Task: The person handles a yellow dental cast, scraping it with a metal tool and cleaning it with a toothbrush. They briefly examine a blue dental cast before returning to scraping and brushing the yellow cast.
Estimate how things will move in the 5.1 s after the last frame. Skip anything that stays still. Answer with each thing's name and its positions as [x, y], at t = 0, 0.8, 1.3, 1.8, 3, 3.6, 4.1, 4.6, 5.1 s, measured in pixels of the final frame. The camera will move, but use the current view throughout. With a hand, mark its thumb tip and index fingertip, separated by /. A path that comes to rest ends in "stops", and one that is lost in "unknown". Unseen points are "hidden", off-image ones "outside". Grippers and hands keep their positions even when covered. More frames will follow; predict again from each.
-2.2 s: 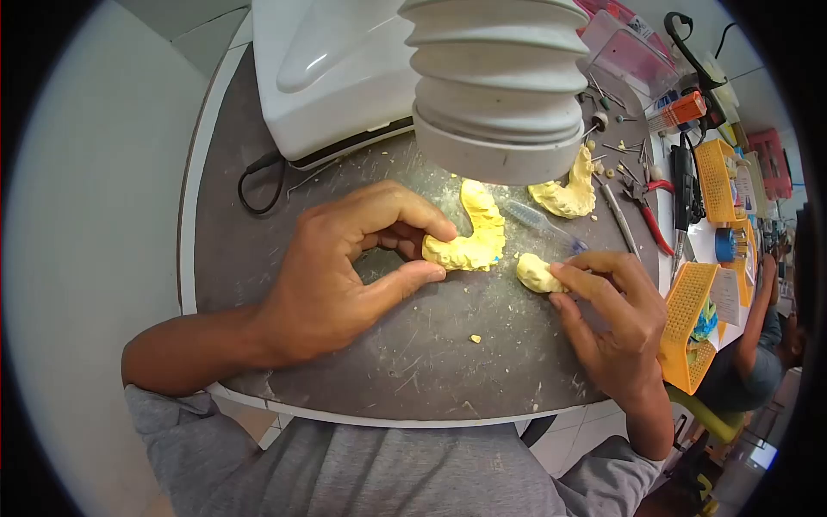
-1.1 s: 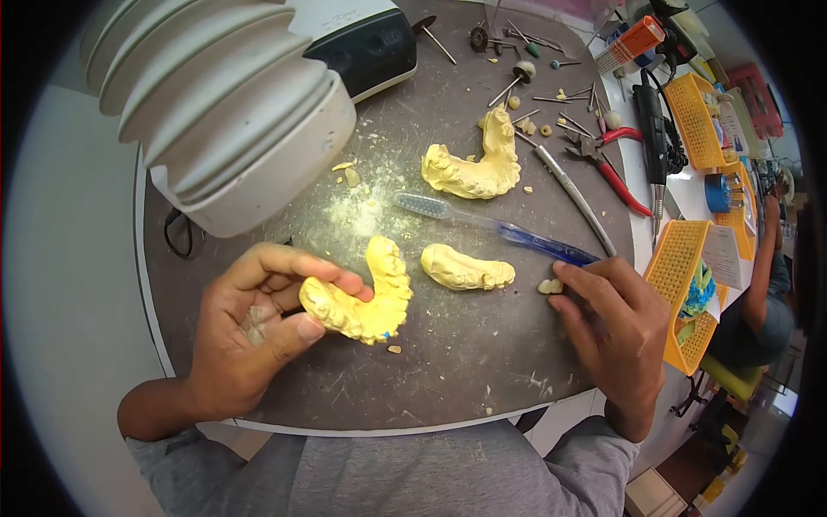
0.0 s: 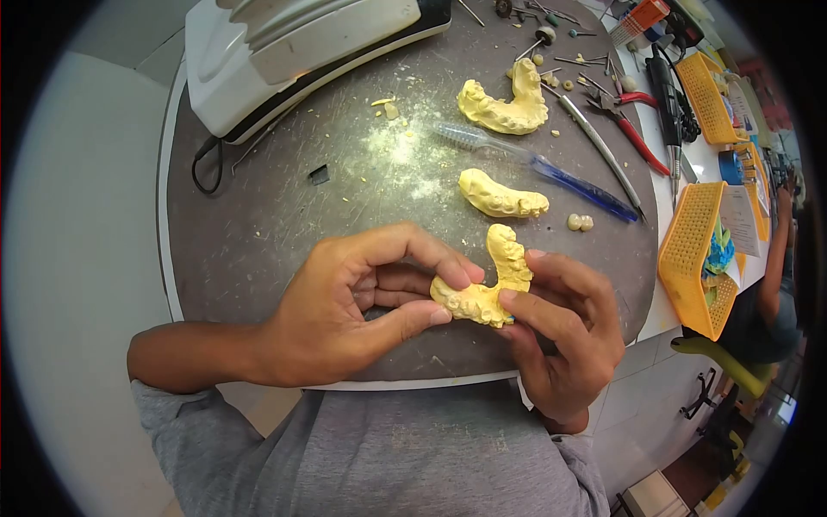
yellow full-arch dental cast with blue mark: [494, 292] [485, 294] [487, 295] [486, 294] [483, 283] [461, 276] [459, 283] [456, 285] [438, 285]
small ivory dental crown bridge: [580, 222] [580, 222] [580, 222] [580, 222] [578, 224] [457, 295] [454, 285] [452, 278] hidden
left hand: [433, 315]/[459, 277] [437, 325]/[458, 289] [439, 333]/[462, 297] [437, 331]/[463, 297] [438, 320]/[460, 269] [439, 320]/[448, 264] [440, 314]/[444, 254] [434, 306]/[441, 252] [431, 302]/[445, 264]
right hand: [492, 319]/[502, 292] [496, 315]/[512, 283] [488, 324]/[505, 293] [488, 324]/[504, 292] [585, 236]/[591, 218] [464, 310]/[471, 282] [466, 314]/[466, 268] [471, 310]/[464, 268] [460, 319]/[451, 273]

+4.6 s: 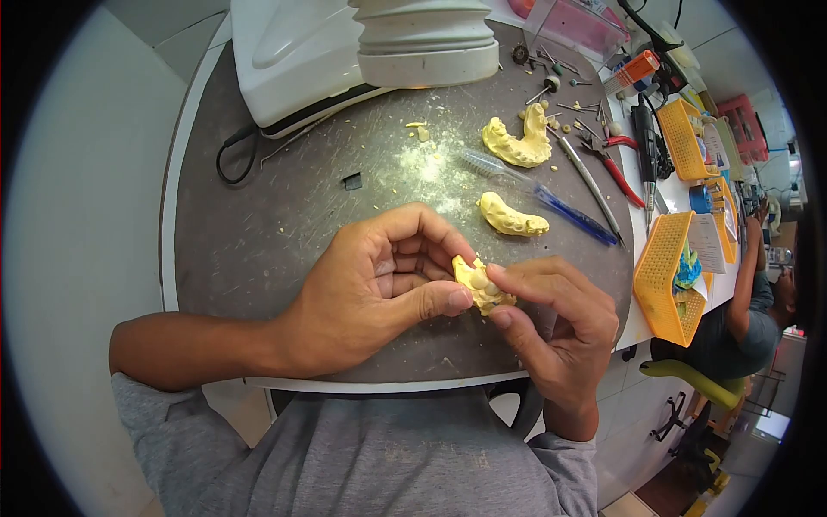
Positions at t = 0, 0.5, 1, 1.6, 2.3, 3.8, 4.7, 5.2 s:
yellow full-arch dental cast with blue mark: [481, 284] [465, 285] [486, 285] [491, 283] [503, 288] [486, 292] [514, 285] [511, 287]
small ivory dental crown bridge: [479, 278] hidden hidden [463, 299] [461, 297] [460, 274] [452, 340] [584, 266]
left hand: [464, 301]/[467, 257] [460, 298]/[470, 267] [438, 315]/[456, 286] [442, 317]/[453, 298] [453, 320]/[466, 286] [453, 286]/[463, 255] [457, 358]/[475, 308] [451, 331]/[471, 299]
right hand: [489, 309]/[490, 270] [476, 318]/[480, 273] [474, 326]/[503, 267] [468, 318]/[498, 246] [469, 319]/[514, 251] [445, 324]/[494, 254] [471, 363]/[472, 330] [613, 250]/[621, 229]

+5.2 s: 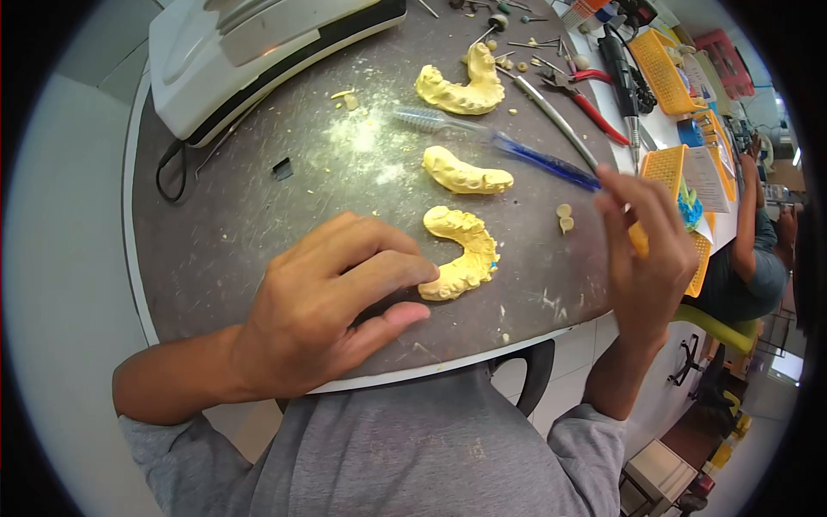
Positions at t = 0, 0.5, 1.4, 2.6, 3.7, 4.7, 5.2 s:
yellow full-arch dental cast with blue mark: [473, 256] [473, 254] [395, 210] [420, 253] [419, 277] [428, 291] [419, 282]
small yellow partial dental cast: [465, 174] [465, 174] [462, 172] [438, 150] stops
metal scalpel: [556, 118] [554, 115] [536, 186] [520, 358] [497, 376] [510, 372] [520, 371]
left hand: [414, 315]/[425, 277] [425, 315]/[436, 282] [390, 284]/[390, 167] [424, 334]/[433, 202] [415, 346]/[439, 235] [421, 341]/[430, 243] [408, 358]/[416, 230]
right hand: [597, 197]/[602, 170] [590, 141]/[583, 119] [495, 207]/[504, 172] [463, 352]/[494, 317] [431, 347]/[471, 343] [437, 341]/[465, 336] [449, 335]/[490, 316]

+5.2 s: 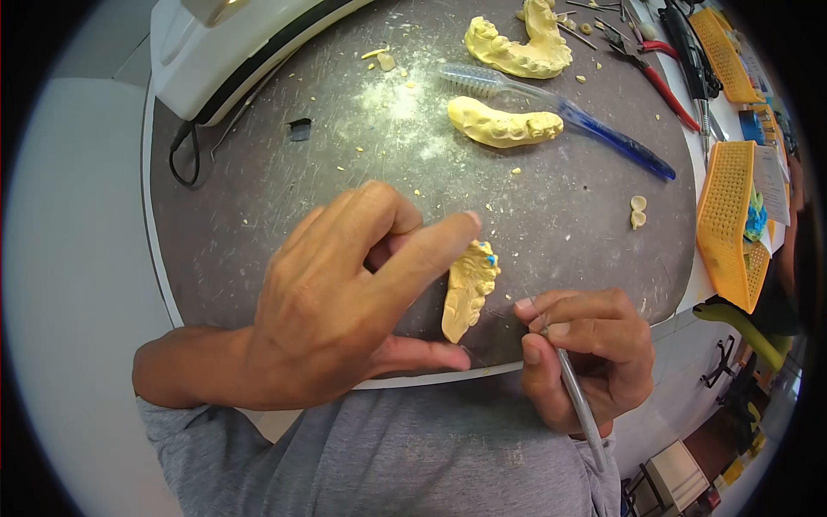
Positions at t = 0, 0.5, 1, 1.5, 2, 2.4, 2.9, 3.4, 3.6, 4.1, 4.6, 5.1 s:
yellow full-arch dental cast with blue mark: [470, 282] [432, 294] [435, 296] [435, 296] [437, 295] [437, 293] [436, 293] [433, 292] stops
metal scalpel: [576, 398] [559, 402] [525, 412] [523, 412] [508, 405] [508, 404] [507, 400] [508, 401] [510, 403] [519, 401] stops
left hand: [451, 364]/[470, 219] [436, 337]/[440, 250] [408, 304]/[417, 276] [407, 302]/[418, 279] [408, 300]/[419, 276] [409, 300]/[418, 278] [406, 301]/[417, 276] [404, 300]/[418, 277] [406, 298]/[418, 277] [409, 295]/[421, 273] [406, 291]/[414, 274] [413, 292]/[419, 272]
right hand: [500, 343]/[551, 330] [489, 348]/[531, 344] [458, 337]/[492, 348] [453, 333]/[487, 343] [450, 330]/[486, 342] [449, 335]/[487, 343] [448, 340]/[485, 341] [447, 340]/[487, 343] [440, 350]/[481, 345] [471, 346]/[496, 348] [457, 354]/[493, 341] [465, 330]/[498, 340]

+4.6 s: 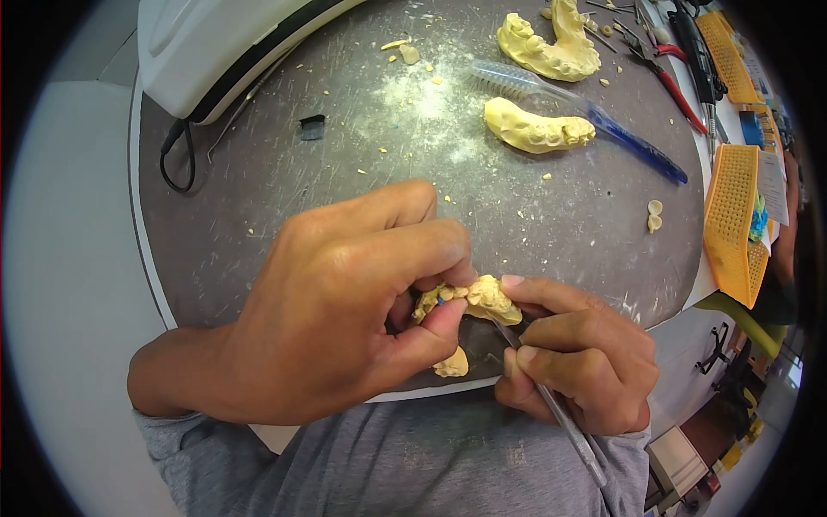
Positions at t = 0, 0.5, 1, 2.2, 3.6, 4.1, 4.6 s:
yellow full-arch dental cast with blue mark: [468, 300] [467, 299] [466, 299] [467, 297] [435, 242] [437, 247] [440, 252]
metal scalpel: [553, 406] [552, 402] [549, 404] [571, 414] [713, 308] [603, 384] [612, 376]
blue and clear toothbrush: [592, 112] [592, 112] [592, 112] [592, 112] [662, 150] [541, 279] [551, 277]
left hand: [436, 302]/[447, 286] [445, 305]/[452, 284] [446, 305]/[451, 282] [439, 297]/[453, 282] [450, 323]/[425, 194] [470, 320]/[414, 222] [476, 326]/[410, 229]
right hand: [488, 363]/[527, 351] [497, 339]/[532, 350] [492, 342]/[526, 349] [516, 348]/[545, 355] [674, 208]/[687, 162] [570, 334]/[558, 293] [581, 326]/[569, 290]

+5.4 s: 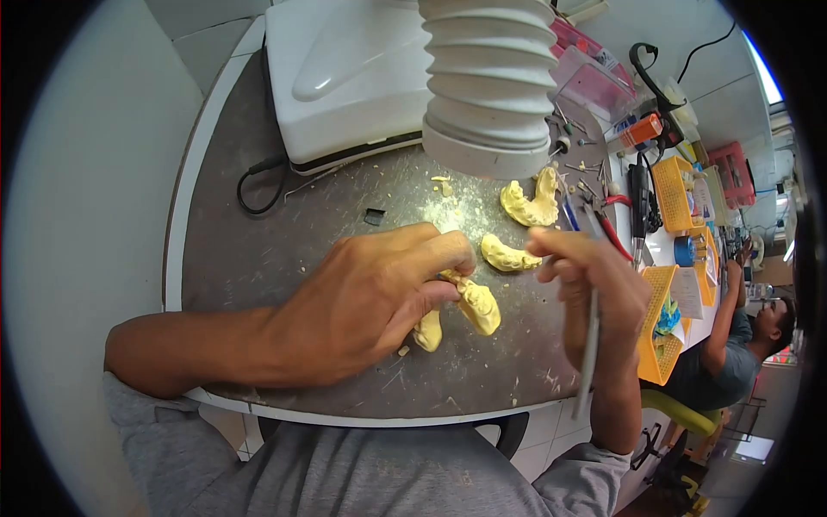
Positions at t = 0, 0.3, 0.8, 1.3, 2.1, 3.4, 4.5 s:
yellow full-arch dental cast with blue mark: [460, 302] [453, 249] [450, 250] [451, 253] [450, 253] [446, 234] [453, 230]
metal scalpel: [591, 336] [553, 324] [526, 317] [525, 318] [525, 320] [545, 381] [592, 264]
left hand: [440, 302]/[447, 284] [450, 251]/[452, 208] [461, 254]/[468, 212] [454, 256]/[469, 215] [453, 259]/[471, 218] [457, 269]/[449, 188] [452, 267]/[440, 159]
right hand: [544, 260]/[539, 231] [481, 282]/[480, 224] [460, 294]/[475, 212] [455, 299]/[472, 212] [456, 298]/[473, 219] [515, 314]/[550, 298] [545, 241]/[572, 199]

